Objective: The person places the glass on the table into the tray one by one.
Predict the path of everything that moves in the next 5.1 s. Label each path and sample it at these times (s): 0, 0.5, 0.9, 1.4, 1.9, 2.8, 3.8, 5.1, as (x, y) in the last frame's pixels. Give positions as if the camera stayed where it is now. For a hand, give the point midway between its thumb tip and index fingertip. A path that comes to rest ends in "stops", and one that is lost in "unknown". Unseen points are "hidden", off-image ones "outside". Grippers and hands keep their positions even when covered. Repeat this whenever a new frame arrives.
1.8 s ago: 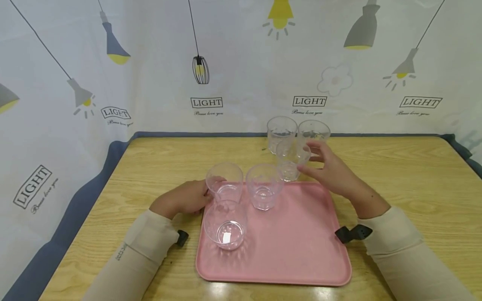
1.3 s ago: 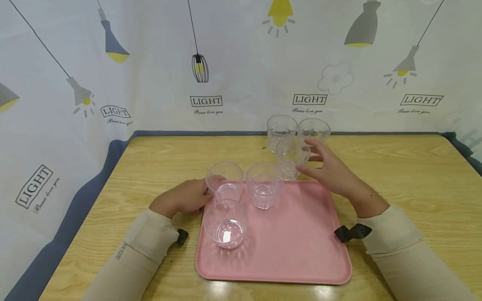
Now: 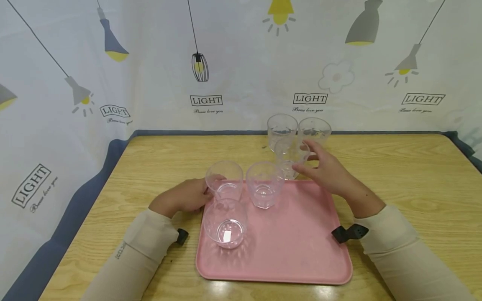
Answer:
clear plastic glass: (290, 160) (289, 160) (290, 159) (294, 157) (293, 157) (295, 157) (297, 157) (301, 159)

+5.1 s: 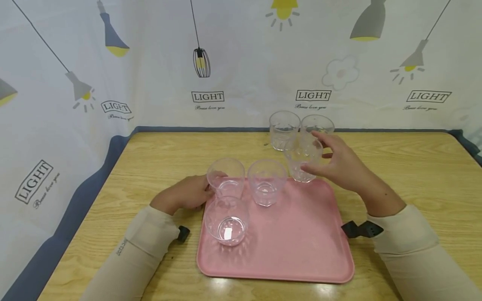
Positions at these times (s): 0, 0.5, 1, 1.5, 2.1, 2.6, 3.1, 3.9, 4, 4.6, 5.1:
clear plastic glass: (304, 157) (301, 161) (300, 163) (300, 165) (300, 164) (301, 163) (303, 160) (307, 162) (305, 166) (291, 188) (283, 200)
right hand: (303, 149) (300, 155) (298, 153) (295, 154) (295, 152) (295, 152) (298, 150) (302, 155) (301, 159) (288, 183) (278, 195)

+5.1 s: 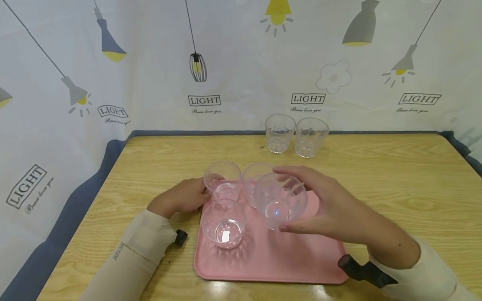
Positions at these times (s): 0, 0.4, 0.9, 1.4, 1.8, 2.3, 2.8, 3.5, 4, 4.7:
clear plastic glass: (279, 201) (274, 209) (269, 216) (269, 218) (269, 222) (268, 225) (271, 226) stops
right hand: (275, 195) (270, 205) (264, 212) (263, 213) (262, 217) (262, 220) (264, 220) (265, 221) (268, 214) (273, 195)

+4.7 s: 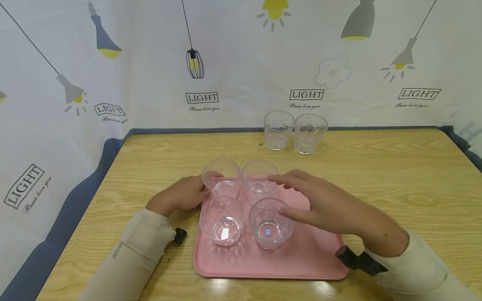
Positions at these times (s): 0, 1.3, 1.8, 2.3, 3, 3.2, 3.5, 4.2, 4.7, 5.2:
right hand: (272, 193) (292, 164) (298, 154) (307, 137) (310, 123) (308, 124) (307, 123) (304, 124) (304, 126) (305, 130)

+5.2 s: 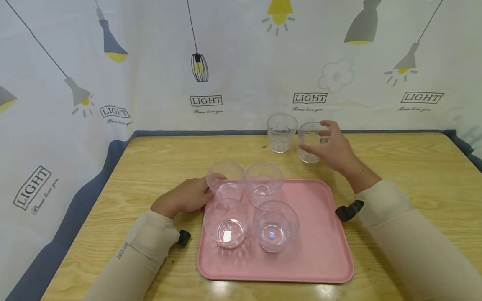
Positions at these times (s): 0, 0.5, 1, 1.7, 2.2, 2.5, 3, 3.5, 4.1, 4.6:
clear plastic glass: (313, 142) (315, 147) (312, 164) (307, 175) (307, 178) (306, 180) stops
right hand: (308, 132) (311, 136) (308, 153) (300, 166) (301, 171) (300, 173) stops

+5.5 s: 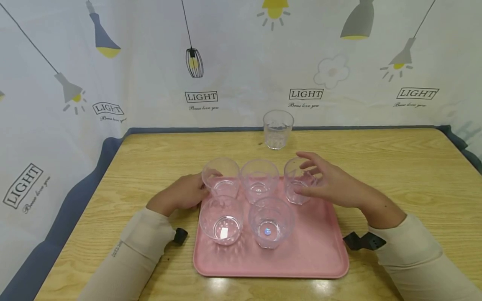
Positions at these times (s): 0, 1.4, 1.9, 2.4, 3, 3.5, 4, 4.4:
right hand: (294, 170) (294, 164) (293, 165) (293, 164) (291, 163) (289, 155) (295, 140) (297, 132)

